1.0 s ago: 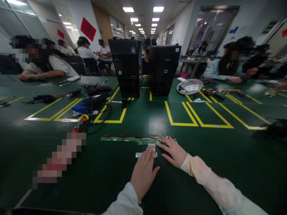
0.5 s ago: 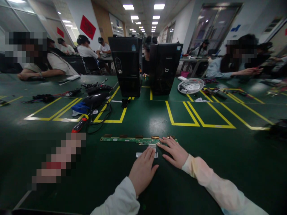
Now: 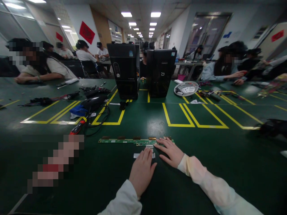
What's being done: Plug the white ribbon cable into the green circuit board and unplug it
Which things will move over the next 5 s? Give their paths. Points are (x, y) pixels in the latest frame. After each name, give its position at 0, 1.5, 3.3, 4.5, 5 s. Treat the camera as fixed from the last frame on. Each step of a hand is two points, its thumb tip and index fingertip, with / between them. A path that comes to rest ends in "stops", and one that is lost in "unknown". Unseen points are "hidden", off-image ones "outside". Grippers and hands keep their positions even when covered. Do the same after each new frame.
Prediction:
white ribbon cable: (143, 157) (141, 161) hidden (226, 142) (227, 147)
long green circuit board: (136, 142) (137, 142) hidden (242, 142) (242, 142)
left hand: (155, 163)/(153, 152) (120, 169)/(119, 155) (119, 163)/(118, 151) stops

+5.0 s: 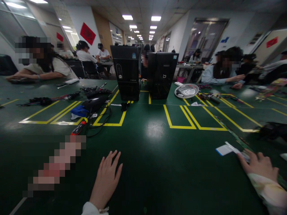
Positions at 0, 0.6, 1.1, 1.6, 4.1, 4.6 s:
white ribbon cable: (228, 149) (187, 162) (147, 171) (140, 172) stops
long green circuit board: (244, 144) (244, 144) (244, 144) (244, 144) (215, 146) (175, 138)
right hand: (242, 152)/(246, 151) (199, 170)/(193, 159) (151, 178)/(149, 161) (139, 186)/(141, 163) (244, 174)/(247, 159) (204, 150)/(198, 140)

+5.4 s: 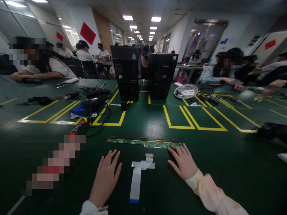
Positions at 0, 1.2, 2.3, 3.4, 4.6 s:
white ribbon cable: (138, 171) (145, 161) (145, 161) (145, 161) (143, 164)
left hand: (121, 164)/(119, 152) (156, 170)/(155, 156) (156, 169)/(156, 156) (156, 166)/(157, 155) (162, 166)/(156, 155)
right hand: (169, 160)/(168, 148) (161, 159)/(158, 147) (162, 161)/(157, 149) stops

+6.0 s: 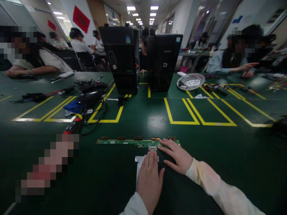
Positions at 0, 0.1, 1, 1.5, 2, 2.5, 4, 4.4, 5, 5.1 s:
white ribbon cable: (142, 164) (142, 163) (142, 162) (143, 164) (143, 164) (143, 164) (224, 147) (229, 142) (237, 134) (237, 134)
long green circuit board: (138, 143) (139, 142) (138, 142) (138, 142) (138, 142) (138, 142) (246, 149) (250, 144) (257, 136) (257, 136)
left hand: (160, 167)/(157, 153) (160, 167)/(157, 153) (161, 166)/(156, 153) (127, 171)/(124, 157) (114, 166)/(109, 153) (115, 164)/(111, 152) stops
right hand: (165, 161)/(158, 147) (165, 161)/(158, 147) (165, 161)/(158, 147) (164, 160)/(158, 147) (164, 157)/(158, 146) (156, 167)/(149, 152) (239, 163)/(244, 154) unknown

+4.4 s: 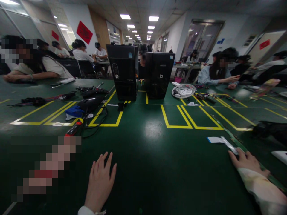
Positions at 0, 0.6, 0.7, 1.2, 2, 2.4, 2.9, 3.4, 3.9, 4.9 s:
white ribbon cable: (218, 144) (224, 137) (224, 137) (225, 143) (208, 145) (174, 152) (137, 170) (132, 176) stops
long green circuit board: (233, 143) (238, 137) (238, 136) (238, 139) (238, 139) (238, 139) (238, 139) (238, 139) (238, 139) (232, 143)

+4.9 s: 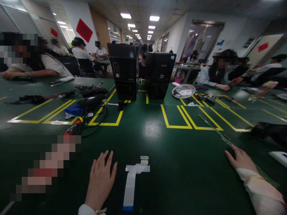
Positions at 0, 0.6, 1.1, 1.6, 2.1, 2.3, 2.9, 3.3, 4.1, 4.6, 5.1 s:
white ribbon cable: (133, 175) (133, 175) (133, 175) (133, 175) (133, 175) (133, 175) (133, 175) (133, 175) (134, 170) (138, 163) (140, 161)
long green circuit board: (230, 143) (214, 146) (206, 143) (173, 139) (143, 143) (138, 143) (134, 144) (135, 144) (136, 144) stops
left hand: (116, 164)/(111, 153) (116, 164)/(111, 153) (116, 165)/(111, 153) (116, 164)/(111, 153) (115, 164)/(111, 152) (116, 164)/(111, 153) (116, 164)/(111, 153) (115, 164)/(111, 152) (145, 180)/(151, 168) (151, 173)/(152, 160) (152, 171)/(153, 158)
right hand: (227, 150)/(232, 146) (241, 162)/(254, 164) (240, 159)/(245, 156) (205, 145)/(204, 139) (176, 143)/(174, 138) (173, 146)/(171, 140) (170, 150)/(166, 144) (159, 154)/(154, 147) stops

